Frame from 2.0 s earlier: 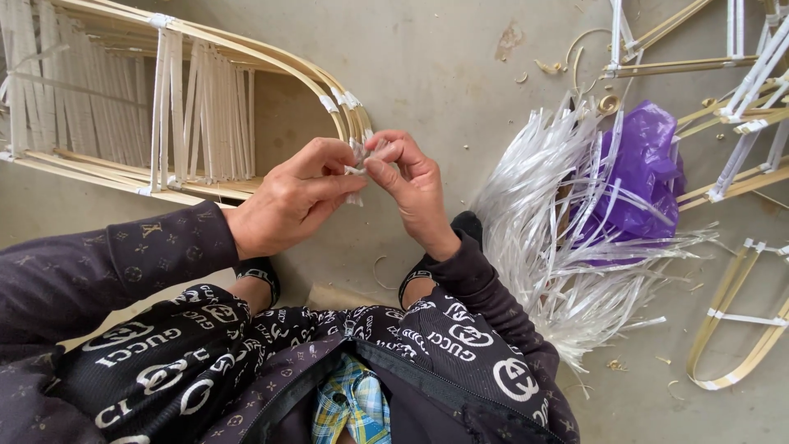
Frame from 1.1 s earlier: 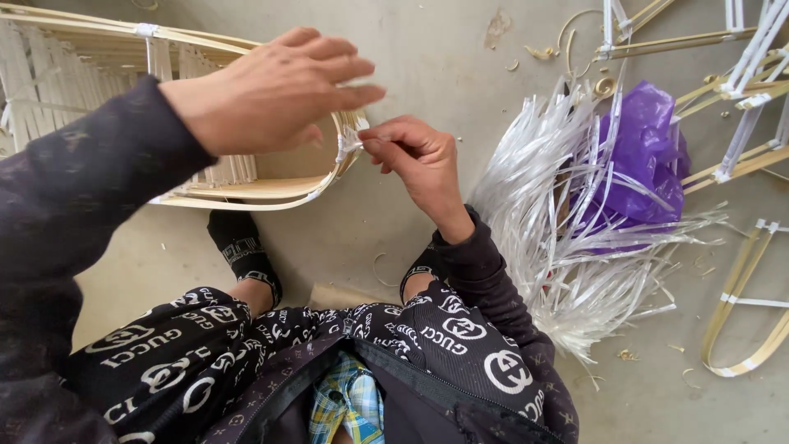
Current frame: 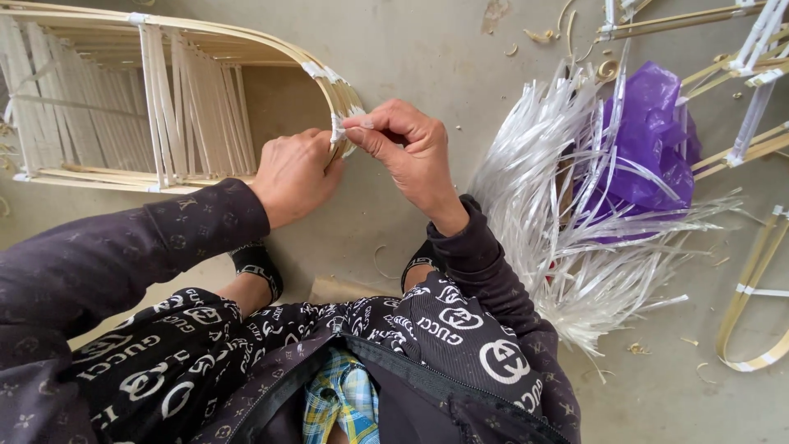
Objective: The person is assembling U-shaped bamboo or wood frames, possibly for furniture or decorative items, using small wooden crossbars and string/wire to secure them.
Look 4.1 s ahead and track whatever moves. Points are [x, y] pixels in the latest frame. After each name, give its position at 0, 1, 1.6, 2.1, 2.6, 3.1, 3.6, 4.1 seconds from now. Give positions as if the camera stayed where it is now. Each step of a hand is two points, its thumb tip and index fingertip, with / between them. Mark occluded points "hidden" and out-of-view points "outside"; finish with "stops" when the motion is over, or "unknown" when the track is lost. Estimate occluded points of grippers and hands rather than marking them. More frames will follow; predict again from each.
white plastic tie strip: [343, 126] [343, 119] [346, 119] [349, 118] [350, 114] [354, 115] [359, 117] [364, 165]
left hand: [338, 167]/[327, 160] [331, 148]/[331, 140] [340, 163]/[349, 147] [337, 154]/[346, 145] [338, 154]/[339, 159] [355, 152]/[333, 98] [338, 121]/[347, 116] [343, 161]/[332, 184]
right hand: [354, 133]/[354, 131] [352, 125]/[350, 117] [368, 124]/[358, 129] [375, 113]/[367, 119] [369, 114]/[359, 122] [373, 120]/[369, 113] [385, 104]/[376, 109] [372, 175]/[383, 181]

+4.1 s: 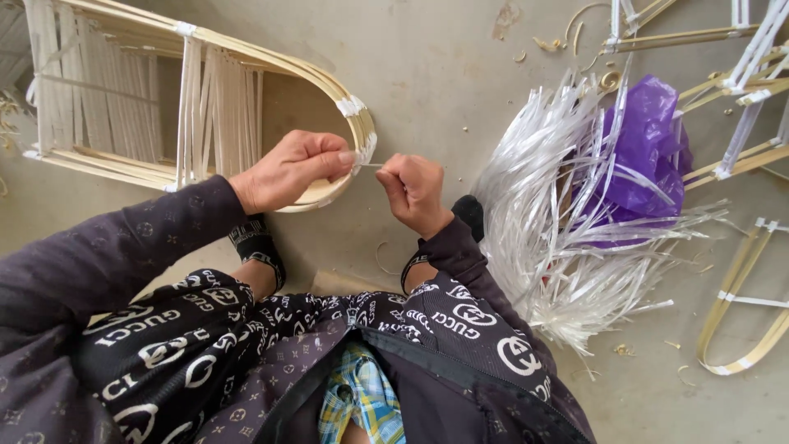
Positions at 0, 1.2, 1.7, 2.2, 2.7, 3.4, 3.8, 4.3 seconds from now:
stack of U-shaped bamboo frames: [203, 109] [198, 113] [186, 92] [191, 90] [274, 80] [262, 98] [252, 75] [220, 88]
white plastic tie strip: [369, 163] [377, 167] [387, 103] [423, 90] [442, 82] [426, 106] [411, 63] [407, 88]
left hand: [349, 158]/[338, 181] [356, 159]/[345, 174] [386, 101]/[382, 124] [413, 93]/[402, 105] [408, 100]/[407, 94] [402, 96]/[399, 95] [403, 101]/[393, 101] [403, 101]/[389, 101]
right hand: [377, 173]/[388, 179] [397, 159]/[399, 173] [405, 98]/[399, 108] [403, 104]/[396, 100] [426, 94]/[423, 92] [420, 102]/[418, 92] [420, 95]/[413, 95] [413, 108]/[407, 97]

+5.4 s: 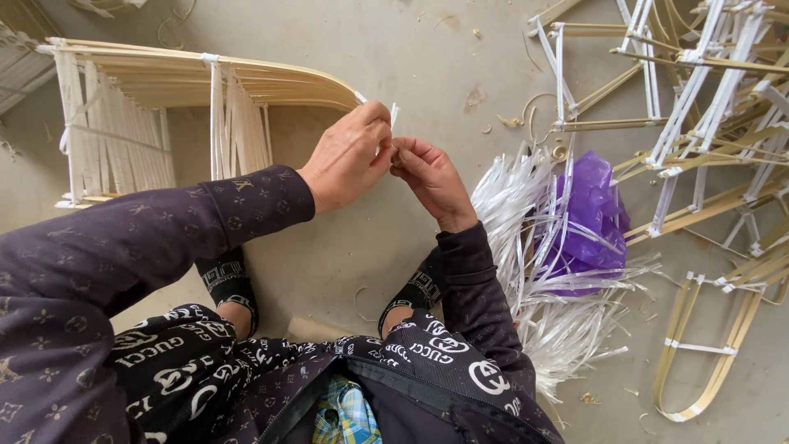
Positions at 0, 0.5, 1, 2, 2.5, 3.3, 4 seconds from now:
stack of U-shaped bamboo frames: [216, 130] [216, 130] [216, 130] [232, 126] [236, 126] [236, 131] [254, 107]
white plastic tie strip: [392, 123] [395, 139] [391, 126] [385, 131] [385, 124] [389, 129] [410, 109]
left hand: [389, 151]/[381, 148] [385, 165]/[376, 154] [387, 157]/[381, 150] [381, 186]/[383, 172] [392, 138]/[382, 163] [392, 134]/[382, 177] [283, 44]/[285, 43]
right hand: [406, 150]/[391, 144] [402, 143]/[411, 137] [398, 132]/[408, 131] [398, 164]/[406, 136] [362, 194]/[389, 123] [367, 192]/[390, 132] [443, 213]/[448, 179]

